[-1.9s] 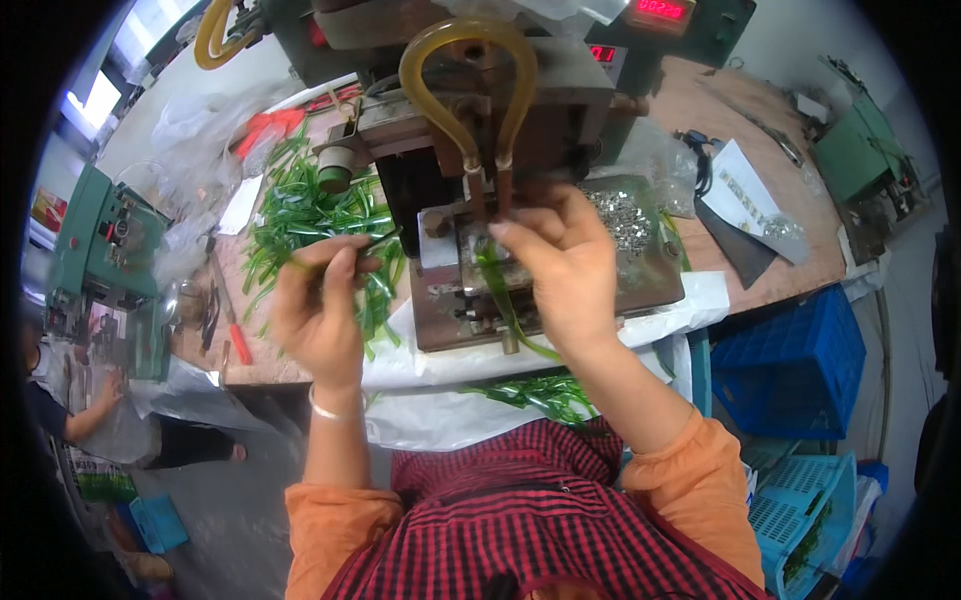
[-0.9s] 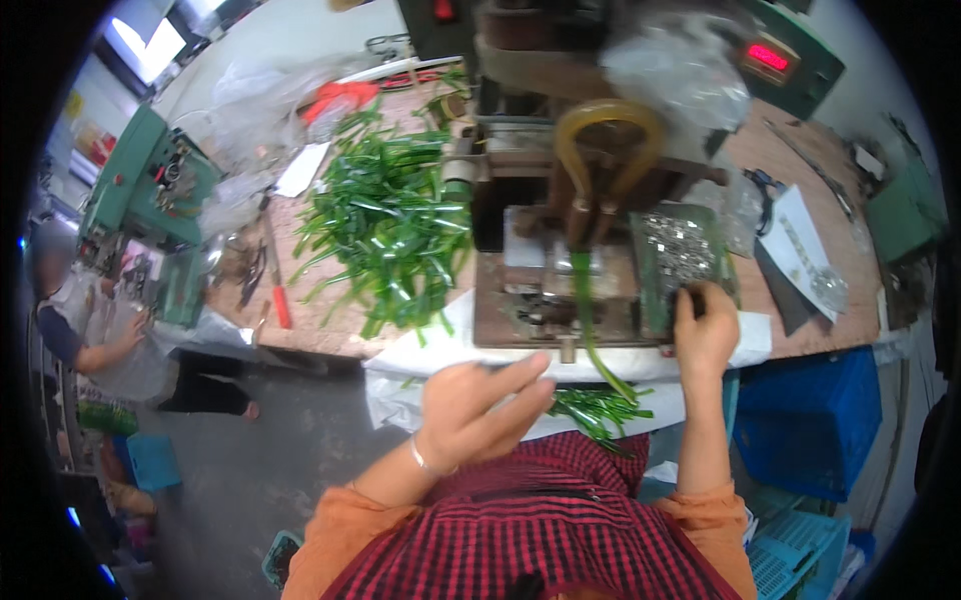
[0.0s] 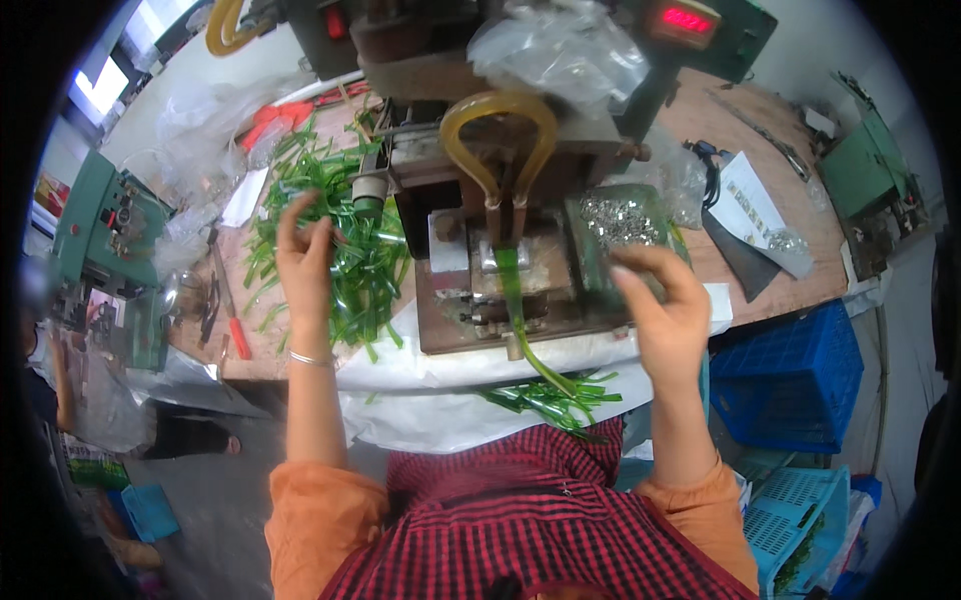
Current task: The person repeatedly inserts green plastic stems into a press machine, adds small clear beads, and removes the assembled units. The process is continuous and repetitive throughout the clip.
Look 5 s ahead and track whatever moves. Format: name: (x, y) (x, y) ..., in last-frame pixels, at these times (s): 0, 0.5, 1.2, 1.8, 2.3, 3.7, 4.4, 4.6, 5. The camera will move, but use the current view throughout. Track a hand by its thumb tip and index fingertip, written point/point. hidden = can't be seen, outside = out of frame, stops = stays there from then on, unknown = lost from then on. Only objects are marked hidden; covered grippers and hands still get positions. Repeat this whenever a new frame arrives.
green plastic strip: hidden (300, 277) (510, 329) (522, 327) (522, 327) hidden hidden hidden hidden
left hand: (325, 224)/(316, 197) (292, 269)/(313, 249) (519, 323)/(520, 313) (342, 261)/(338, 254) (320, 269)/(324, 264) (511, 339)/(520, 328) (371, 261)/(370, 252) (369, 247)/(365, 246) (370, 246)/(363, 251)
right hand: (617, 277)/(622, 251) (509, 232)/(529, 182) (643, 290)/(644, 275) (628, 269)/(633, 258) (667, 290)/(670, 274) (617, 259)/(623, 248) (626, 250)/(627, 236) (675, 290)/(676, 280) (521, 235)/(540, 205)

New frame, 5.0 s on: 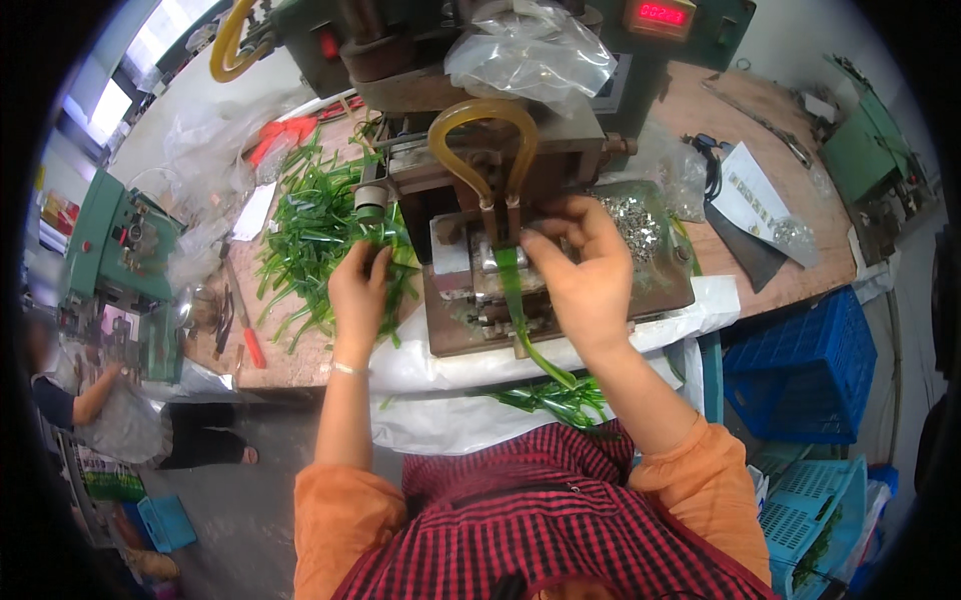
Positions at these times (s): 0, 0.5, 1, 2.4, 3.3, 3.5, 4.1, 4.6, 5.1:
green plastic strip: (371, 255) (515, 327) (522, 328) (520, 325) hidden hidden hidden hidden hidden
green plastic strip: hidden hidden hidden (363, 284) (534, 319) (534, 323) (531, 326) (531, 326) hidden
green plastic strip: hidden hidden hidden hidden hidden hidden hidden (346, 245) (339, 204)
left hand: (384, 251)/(377, 256) (539, 356)/(518, 345) (542, 341)/(530, 325) (371, 279)/(367, 269) (536, 317)/(535, 316) (520, 350)/(526, 338) (374, 215)/(360, 213) (340, 246)/(338, 243) (343, 222)/(333, 207)
right hand: (528, 237)/(546, 208) (533, 270)/(549, 202) (624, 267)/(628, 255) (535, 237)/(539, 216) (659, 274)/(666, 254) (636, 278)/(646, 272) (645, 276)/(650, 271) (638, 263)/(635, 252) (517, 237)/(524, 205)

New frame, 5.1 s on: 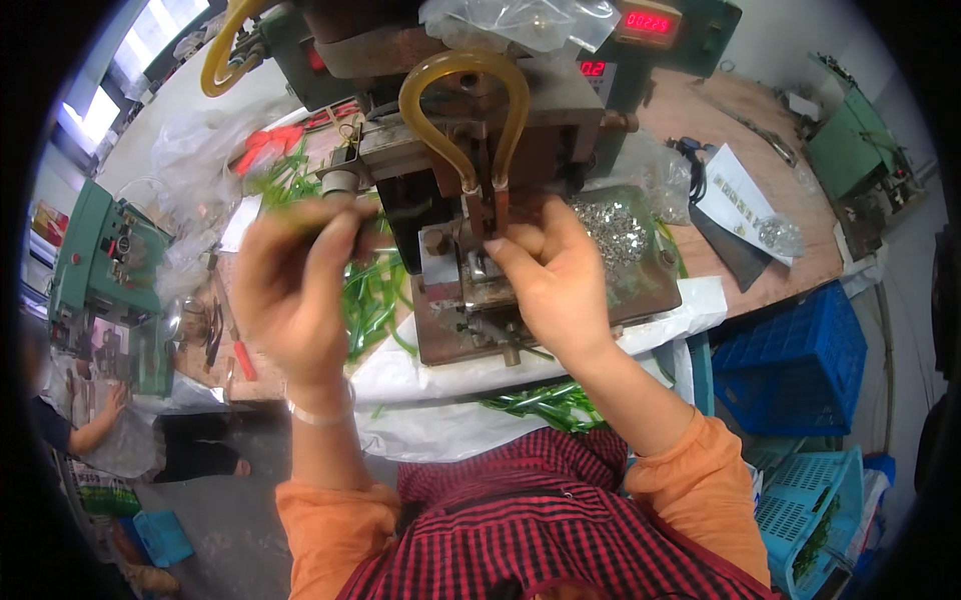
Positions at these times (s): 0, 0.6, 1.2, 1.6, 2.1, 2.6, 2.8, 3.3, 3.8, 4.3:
green plastic strip: (323, 219) (509, 335) (507, 336) (507, 336) (507, 336) hidden hidden hidden hidden hidden
green plastic strip: hidden hidden hidden hidden (346, 308) (332, 252) (504, 321) (507, 331) stops
left hand: (327, 236)/(317, 222) (509, 327)/(509, 328) (293, 320)/(280, 316) (338, 258)/(331, 246) (334, 315)/(336, 302) (374, 235)/(373, 217) (489, 315)/(503, 308) (509, 317)/(517, 307) (299, 372)/(292, 363) (335, 285)/(331, 278)
right hand: (498, 247)/(505, 214) (655, 263)/(661, 234) (634, 269)/(639, 258) (651, 283)/(654, 269) (519, 239)/(526, 216) (519, 256)/(527, 203) (606, 255)/(596, 221) (627, 291)/(630, 283) (630, 277)/(635, 270) (654, 289)/(655, 277)

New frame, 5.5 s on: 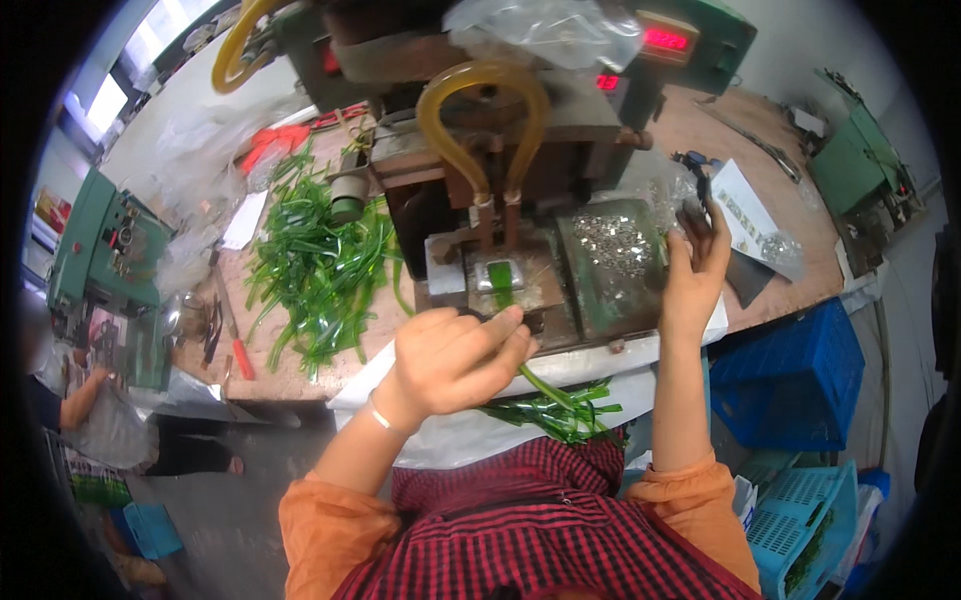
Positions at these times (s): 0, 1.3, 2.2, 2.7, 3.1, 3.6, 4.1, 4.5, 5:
green plastic strip: (514, 345) (538, 341) hidden hidden hidden hidden hidden hidden hidden
green plastic strip: hidden hidden (493, 363) (513, 347) (517, 346) (517, 346) (517, 346) hidden hidden
green plastic strip: hidden hidden hidden hidden hidden hidden (375, 300) (434, 378) (513, 344)
left hand: (519, 339)/(519, 337) (350, 281)/(345, 272) (493, 368)/(490, 356) (516, 353)/(523, 339) (321, 367)/(302, 360) (358, 258)/(357, 254) (365, 278)/(365, 276) (456, 370)/(437, 358) (524, 343)/(516, 339)
right hand: (654, 238)/(690, 205) (683, 324)/(685, 311) (513, 285)/(539, 214) (621, 293)/(628, 284) (634, 281)/(638, 270) (671, 311)/(672, 298) (522, 256)/(533, 222) (514, 279)/(533, 220) (635, 298)/(637, 282)

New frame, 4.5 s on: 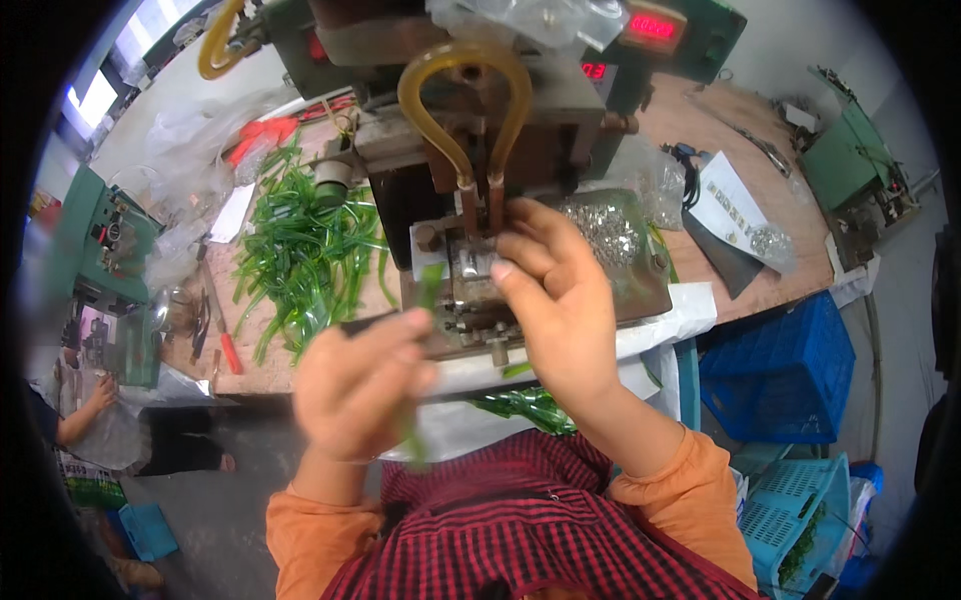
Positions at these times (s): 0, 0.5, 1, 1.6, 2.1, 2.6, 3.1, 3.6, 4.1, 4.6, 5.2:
green plastic strip: (414, 364) (498, 330) (502, 333) (502, 333) (502, 333) hidden hidden hidden hidden hidden hidden
green plastic strip: hidden hidden hidden hidden (331, 257) (496, 329) (500, 330) (500, 330) (500, 330) (500, 330) hidden
green plastic strip: hidden hidden hidden hidden hidden hidden hidden hidden hidden (329, 263) (500, 327)
left hand: (439, 356)/(418, 344) (510, 330)/(501, 325) (280, 336)/(256, 327) (322, 244)/(313, 246) (338, 265)/(341, 263) (508, 329)/(504, 320) (489, 361)/(493, 343) (354, 251)/(360, 235) (322, 243)/(321, 219) (327, 261)/(328, 256) (516, 327)/(509, 321)
right hand: (498, 263)/(518, 205) (624, 286)/(626, 270) (624, 270)/(626, 256) (661, 315)/(661, 301) (504, 245)/(521, 205) (607, 235)/(625, 190) (617, 281)/(624, 272) (615, 262)/(618, 251) (580, 263)/(582, 242) (503, 238)/(521, 204) (641, 270)/(646, 247)

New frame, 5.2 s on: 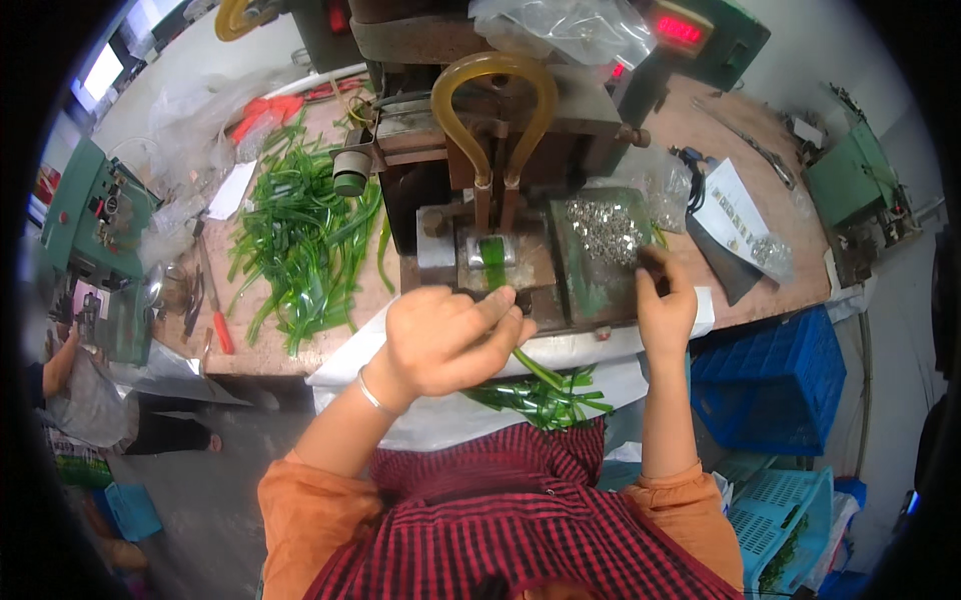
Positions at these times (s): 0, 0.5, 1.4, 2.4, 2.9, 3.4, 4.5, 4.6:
green plastic strip: hidden hidden hidden (503, 348) (374, 372) (318, 236) (506, 323) (507, 326)
left hand: (518, 323)/(513, 317) (309, 311)/(297, 299) (353, 236)/(353, 233) (518, 345)/(512, 338) (383, 358)/(379, 352) (352, 223)/(341, 216) (516, 326)/(513, 321) (517, 326)/(514, 322)
right hand: (643, 273)/(649, 251) (632, 271)/(634, 263) (539, 234)/(558, 196) (620, 280)/(627, 267) (597, 257)/(605, 252) (510, 236)/(524, 208) (650, 236)/(654, 221) (645, 241)/(650, 226)

